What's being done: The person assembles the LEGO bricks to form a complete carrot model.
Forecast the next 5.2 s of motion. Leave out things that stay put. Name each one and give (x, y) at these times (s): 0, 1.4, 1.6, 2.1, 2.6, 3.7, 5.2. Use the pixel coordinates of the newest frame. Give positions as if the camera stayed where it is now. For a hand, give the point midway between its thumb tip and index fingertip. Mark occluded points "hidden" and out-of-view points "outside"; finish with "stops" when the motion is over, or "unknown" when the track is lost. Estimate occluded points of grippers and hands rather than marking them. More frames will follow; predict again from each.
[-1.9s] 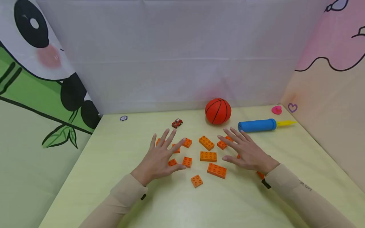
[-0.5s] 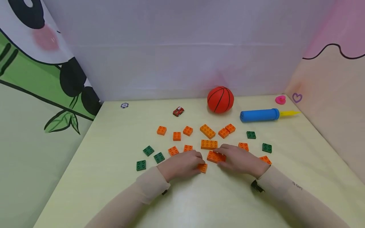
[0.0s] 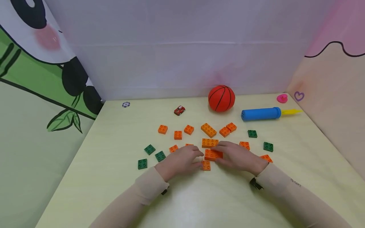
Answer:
long orange brick: (213, 155) (206, 162) stops
long yellow-orange brick: (210, 143) (210, 143) (210, 143) (209, 143) (214, 146) (217, 160) (217, 160)
right hand: (208, 156) (201, 164) (201, 164) (203, 144) (207, 146) (207, 161) (207, 161)

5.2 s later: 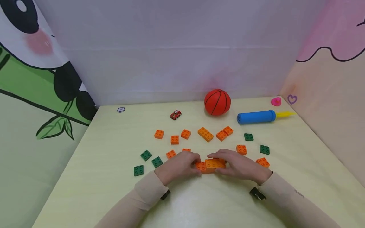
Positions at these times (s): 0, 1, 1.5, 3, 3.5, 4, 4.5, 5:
long yellow-orange brick: (205, 134) (206, 137) (204, 138) (197, 165) stops
small orange square brick: (263, 163) (263, 163) (263, 163) (263, 163) (263, 163) (262, 162) (262, 160) (230, 160)
left hand: (196, 169) (202, 136) (201, 139) (195, 165) stops
right hand: (205, 165) (205, 165) (204, 165) (204, 164) (217, 159) (252, 160) (250, 161) (223, 159)

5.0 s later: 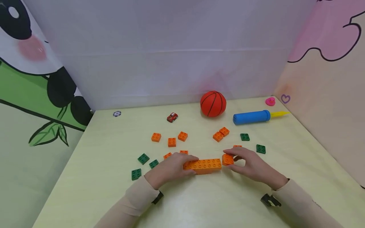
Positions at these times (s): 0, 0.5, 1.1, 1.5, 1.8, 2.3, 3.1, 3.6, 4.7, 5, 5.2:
small orange square brick: (228, 160) (218, 160) stops
small orange square brick: (237, 147) (237, 147) (237, 147) (237, 147) (237, 148) (238, 149) (231, 147) (212, 155) (209, 161) stops
left hand: (192, 166) (192, 166) (192, 166) (190, 166) (190, 166) (190, 166) (190, 166) (191, 166) (191, 166) (191, 166) (186, 161)
right hand: (220, 159) (210, 160) (209, 161) (209, 161) (215, 152) (229, 149) (222, 147) (204, 155) (201, 162) stops

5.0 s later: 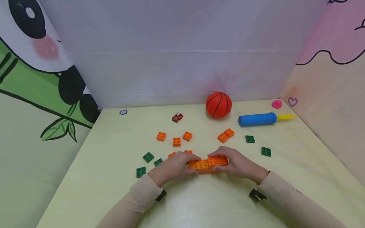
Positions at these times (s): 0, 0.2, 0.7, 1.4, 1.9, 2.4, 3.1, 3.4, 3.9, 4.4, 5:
small orange square brick: (172, 154) (172, 154) (174, 155) (193, 157) (200, 158) stops
small orange square brick: (188, 152) (188, 152) (188, 152) (188, 152) (188, 152) (188, 152) (188, 152) (189, 154) (185, 153) (191, 157) (193, 159)
left hand: (194, 165) (190, 161) (174, 155) (195, 156) (199, 158) (199, 159) (185, 149) (184, 152) (182, 155) (188, 158) (191, 160)

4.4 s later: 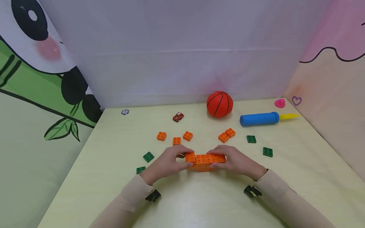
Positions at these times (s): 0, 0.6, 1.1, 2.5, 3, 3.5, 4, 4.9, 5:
small orange square brick: (230, 132) (230, 132) (230, 132) (235, 136) (218, 154) stops
right hand: (202, 160) (202, 160) (202, 160) (228, 137) (211, 154) (210, 156) (210, 156) (217, 140) (218, 140)

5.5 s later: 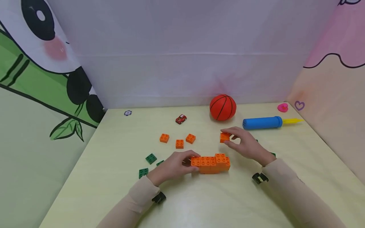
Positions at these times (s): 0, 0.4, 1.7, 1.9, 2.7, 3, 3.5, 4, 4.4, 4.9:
small orange square brick: (225, 137) (211, 153) (211, 159) stops
small orange square brick: (180, 144) (180, 144) (180, 144) (180, 144) (181, 146) (189, 149) (200, 158) stops
left hand: (196, 163) (196, 163) (195, 163) (194, 162) (178, 147) (189, 149) (198, 158) (198, 158) (198, 157) (189, 135)
right hand: (217, 137) (204, 152) (206, 158) (208, 159) stops

